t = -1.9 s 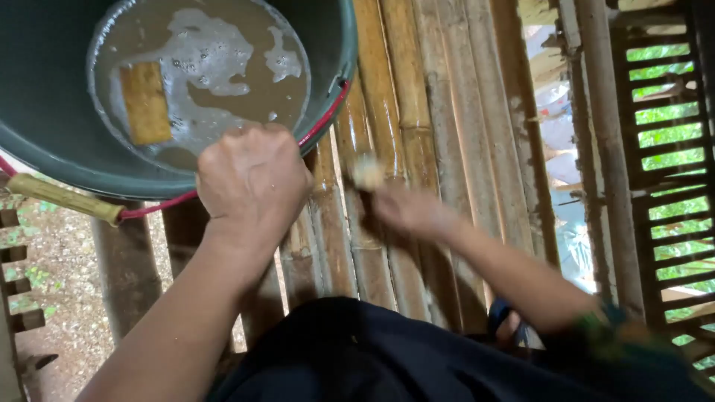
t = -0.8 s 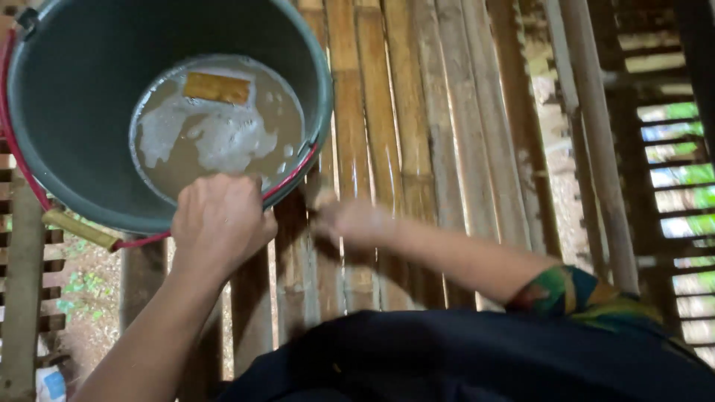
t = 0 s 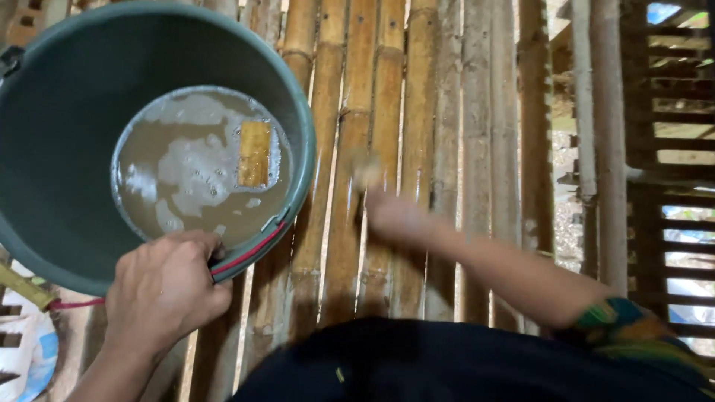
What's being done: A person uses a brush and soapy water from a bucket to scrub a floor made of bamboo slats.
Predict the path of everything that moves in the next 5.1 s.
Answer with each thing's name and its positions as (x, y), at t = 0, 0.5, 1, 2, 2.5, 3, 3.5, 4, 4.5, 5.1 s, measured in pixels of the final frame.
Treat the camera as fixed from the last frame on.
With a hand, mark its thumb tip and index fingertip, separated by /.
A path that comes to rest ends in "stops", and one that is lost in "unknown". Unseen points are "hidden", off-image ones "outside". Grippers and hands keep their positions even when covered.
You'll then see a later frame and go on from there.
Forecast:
green plastic bucket with red handle: (151, 145) (149, 151) (124, 164) (113, 189) (123, 185) (136, 183) (141, 190) (124, 201) (122, 199) (119, 205)
wooden-handled paintbrush: (370, 179) (395, 218) (232, 105) (356, 308) (378, 183) (410, 177) (370, 300) (309, 348) (317, 310) (279, 339)
left hand: (206, 291)/(204, 273) (212, 284)/(201, 264) (207, 284)/(203, 267) (211, 273)/(211, 267) (215, 276)/(207, 270) (207, 275)/(200, 270) (204, 269)/(207, 271) (212, 268)/(216, 268) (213, 263)/(218, 271) (206, 267)/(214, 274)
right hand: (376, 228)/(382, 221) (417, 234)/(414, 242) (91, 116)/(148, 119) (362, 329)/(363, 326) (383, 207)/(384, 206) (430, 200)/(426, 199) (376, 336)/(370, 319) (302, 383)/(302, 377) (321, 342)/(325, 351) (280, 363)/(277, 357)

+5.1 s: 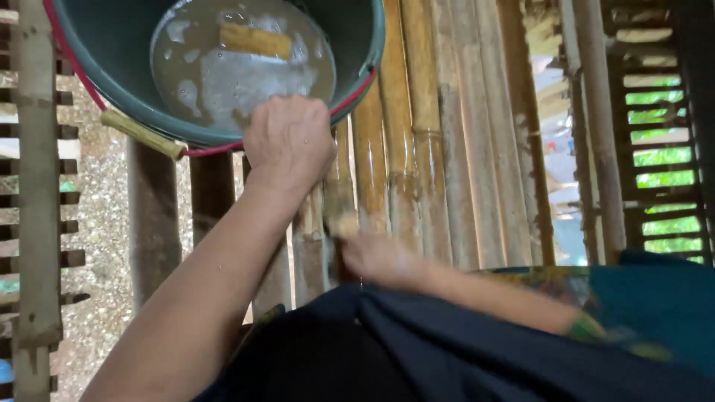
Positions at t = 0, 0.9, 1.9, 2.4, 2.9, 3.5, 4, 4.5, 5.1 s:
green plastic bucket with red handle: (219, 61) (217, 60) (215, 51) (234, 94) (244, 113) (243, 116) (224, 115) (207, 105) (203, 113)
wooden-handled paintbrush: (344, 223) hidden (396, 226) (420, 195) (444, 113) (443, 136) (418, 128) (333, 185) (346, 181)
left hand: (307, 125)/(306, 138) (303, 122)/(303, 134) (261, 142)/(258, 144) (251, 190)/(234, 207) (254, 217)/(238, 213) (248, 211)/(235, 207) (251, 211)/(237, 207) (253, 216)/(246, 203) (258, 208)/(242, 204)
right hand: (351, 243)/(345, 240) (303, 199)/(303, 195) (403, 261)/(399, 252) (436, 215)/(431, 215) (450, 144)/(443, 142) (455, 169)/(443, 158) (423, 163)/(419, 159) (340, 221)/(342, 218) (367, 213)/(366, 207)

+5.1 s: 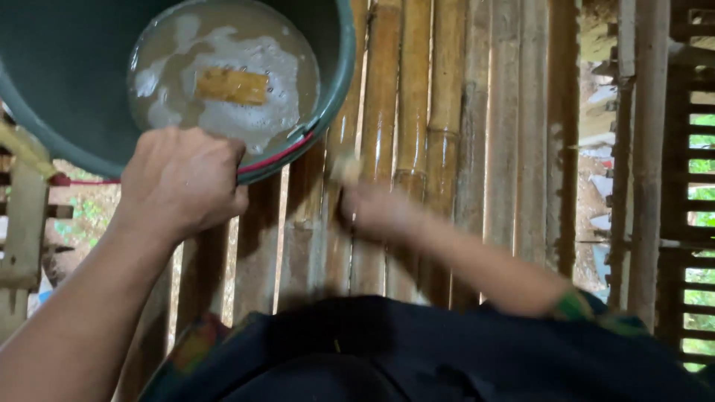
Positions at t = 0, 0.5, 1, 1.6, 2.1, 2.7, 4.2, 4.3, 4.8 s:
green plastic bucket with red handle: (179, 76) (171, 71) (171, 75) (162, 49) (152, 46) (156, 58) (197, 66) (193, 65) (172, 63)
wooden-handled paintbrush: (347, 172) (304, 266) (392, 215) outside (293, 18) (419, 63) (417, 179) (413, 227) (387, 159)
left hand: (229, 184)/(214, 177) (244, 176)/(223, 173) (235, 173)/(227, 175) (214, 173)/(216, 183) (215, 180)/(213, 192) (219, 179)/(218, 185) (224, 174)/(210, 183) (221, 174)/(214, 177) (215, 178)/(217, 192)
right hand: (364, 208)/(365, 202) (315, 298)/(314, 290) (411, 244)/(401, 242) outside outside (426, 76)/(417, 78) (435, 205)/(427, 200) (429, 253)/(418, 248) (396, 183)/(395, 187)

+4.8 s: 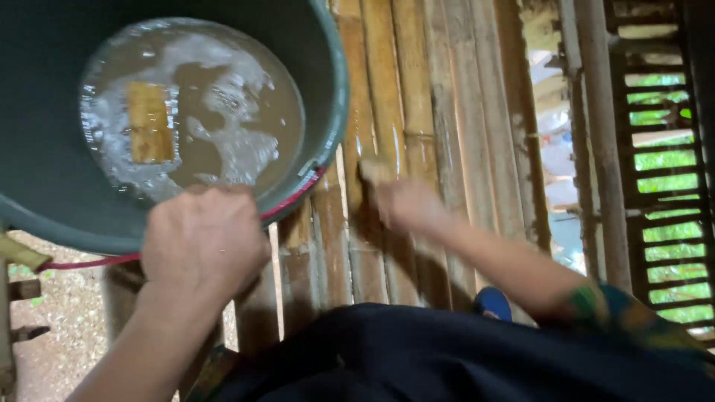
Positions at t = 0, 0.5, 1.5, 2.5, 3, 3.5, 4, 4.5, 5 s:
green plastic bucket with red handle: (159, 114) (165, 96) (161, 92) (178, 97) (178, 116) (144, 189) (141, 223) (139, 228) (135, 217)
wooden-handled paintbrush: (377, 173) (358, 110) (365, 69) (348, 78) (307, 235) (351, 284) (348, 231) (381, 158) (403, 187)
left hand: (221, 228)/(225, 242) (239, 233)/(228, 236) (243, 238)/(226, 237) (279, 226)/(237, 222) (233, 231)/(214, 231) (223, 314)/(205, 316) (250, 355)/(217, 356) (247, 352)/(218, 343) (224, 352)/(220, 360)
right hand: (389, 196)/(389, 200) (368, 163)/(365, 156) (371, 116)/(365, 98) (338, 88)/(335, 86) (333, 243)/(330, 244) (366, 291)/(362, 287) (364, 260)/(359, 252) (391, 176)/(394, 178) (396, 216)/(412, 214)

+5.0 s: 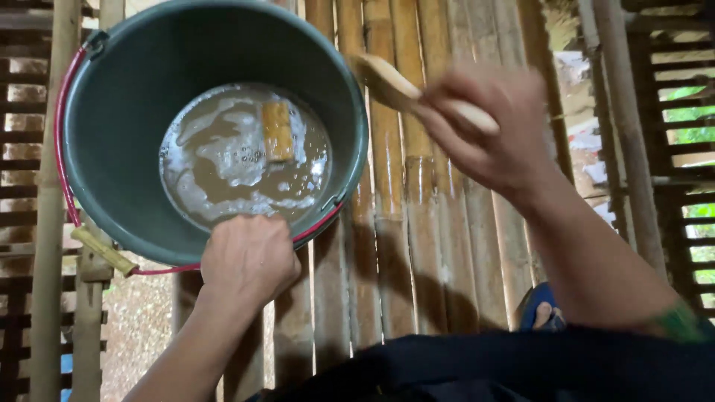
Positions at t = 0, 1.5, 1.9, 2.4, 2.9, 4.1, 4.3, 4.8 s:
green plastic bucket with red handle: (214, 132) (228, 140) (234, 140) (229, 139) (228, 135) (246, 129) (253, 132) (263, 131)
wooden-handled paintbrush: (411, 94) (464, 128) (489, 202) (466, 167) (447, 115) (373, 209) (361, 225) (369, 227)
left hand: (270, 251)/(266, 258) (274, 255)/(265, 256) (280, 251)/(269, 247) (280, 253)/(267, 248) (272, 256)/(265, 254) (296, 245)/(291, 236) (319, 234)/(312, 230) (324, 233)/(320, 234)
right hand: (407, 119)/(419, 119) (475, 121)/(465, 129) (508, 200)/(501, 203) (473, 180)/(470, 183) (451, 132)/(441, 126) (360, 189)/(353, 186) (361, 258)/(366, 253) (377, 261)/(372, 259)

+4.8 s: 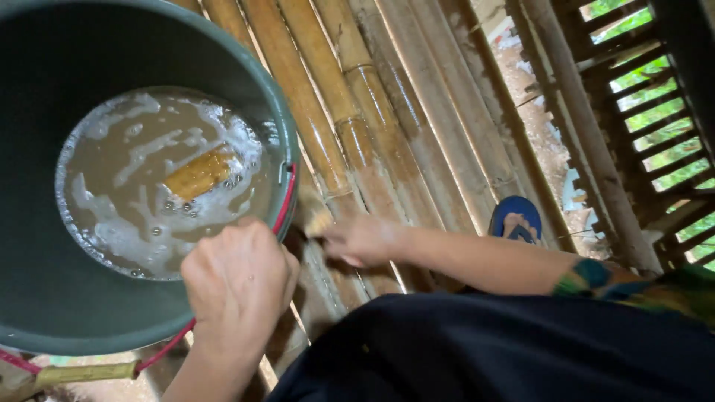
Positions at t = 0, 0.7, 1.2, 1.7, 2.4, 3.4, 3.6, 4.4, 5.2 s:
green plastic bucket with red handle: (128, 173) (98, 184) (130, 166) (138, 164) (158, 183) (181, 173) (168, 165) (138, 202) (157, 219)
wooden-handled paintbrush: (317, 219) (331, 213) (354, 108) (302, 59) (300, 155) (395, 82) (380, 56) (402, 55) (302, 143)
left hand: (259, 257)/(255, 259) (271, 257)/(249, 256) (288, 237)/(256, 247) (291, 232)/(263, 245) (292, 227)/(270, 239) (285, 230)/(274, 238) (299, 224)/(274, 236) (265, 282)/(245, 280) (276, 325)/(256, 313)
right hand: (338, 250)/(332, 250) (358, 224)/(358, 222) (367, 132)/(363, 133) (319, 87)/(306, 77) (308, 166)/(316, 163) (410, 102)/(405, 106) (386, 60)/(393, 76) (403, 82)/(398, 91) (292, 116)/(282, 110)

